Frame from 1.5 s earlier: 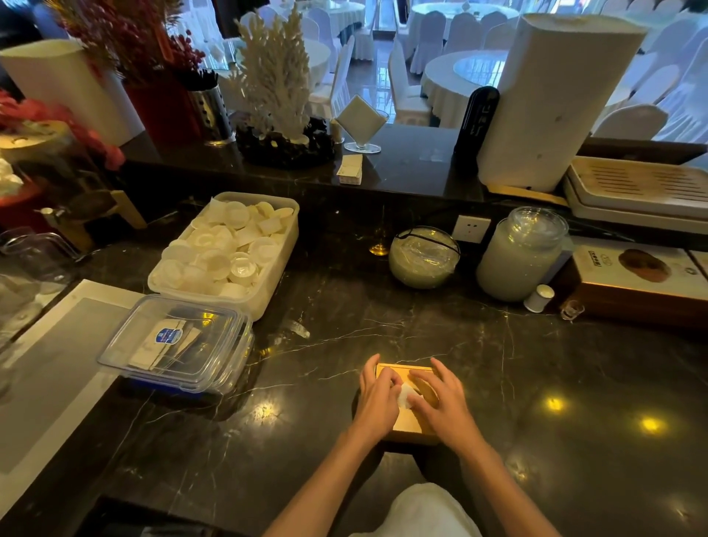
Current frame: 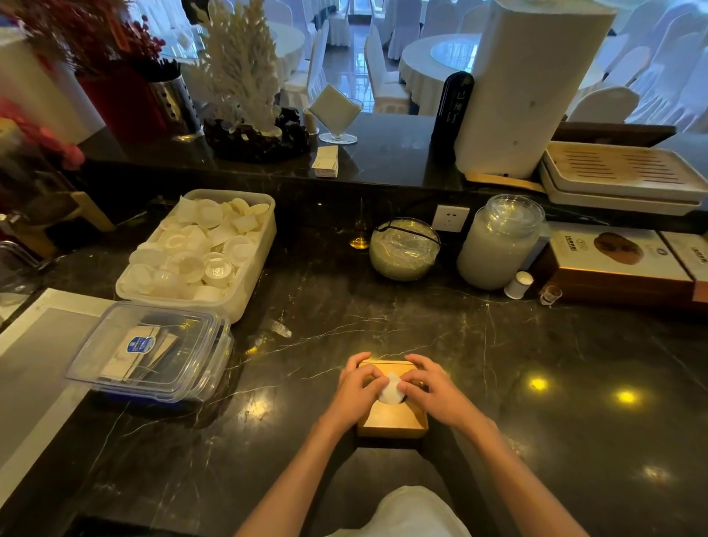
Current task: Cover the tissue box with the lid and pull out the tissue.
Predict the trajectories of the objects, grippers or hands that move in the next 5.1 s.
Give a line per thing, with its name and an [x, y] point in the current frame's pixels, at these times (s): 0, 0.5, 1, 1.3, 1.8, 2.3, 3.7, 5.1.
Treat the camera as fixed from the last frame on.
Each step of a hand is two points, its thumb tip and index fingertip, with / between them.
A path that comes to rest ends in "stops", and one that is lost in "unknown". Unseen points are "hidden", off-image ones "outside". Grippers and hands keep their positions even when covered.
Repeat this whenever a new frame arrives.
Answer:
square wooden tissue box: [392, 400] [392, 399] [392, 399] [393, 399] [393, 398] [390, 392] [337, 261] [333, 250]
white tissue: [391, 389] [391, 388] [391, 388] [392, 387] [392, 389] [390, 388] [334, 252] [334, 240]
left hand: [387, 378]/[386, 388] [390, 380]/[389, 391] [386, 374]/[386, 390] [387, 374]/[389, 386] [389, 371]/[392, 376] [367, 380]/[351, 357] [323, 260]/[319, 247] [327, 286]/[321, 254]
right hand: [398, 385]/[393, 390] [397, 386]/[394, 389] [396, 383]/[397, 394] [398, 382]/[396, 393] [396, 379]/[392, 388] [406, 388]/[417, 357] [348, 262]/[360, 245] [347, 284]/[347, 253]

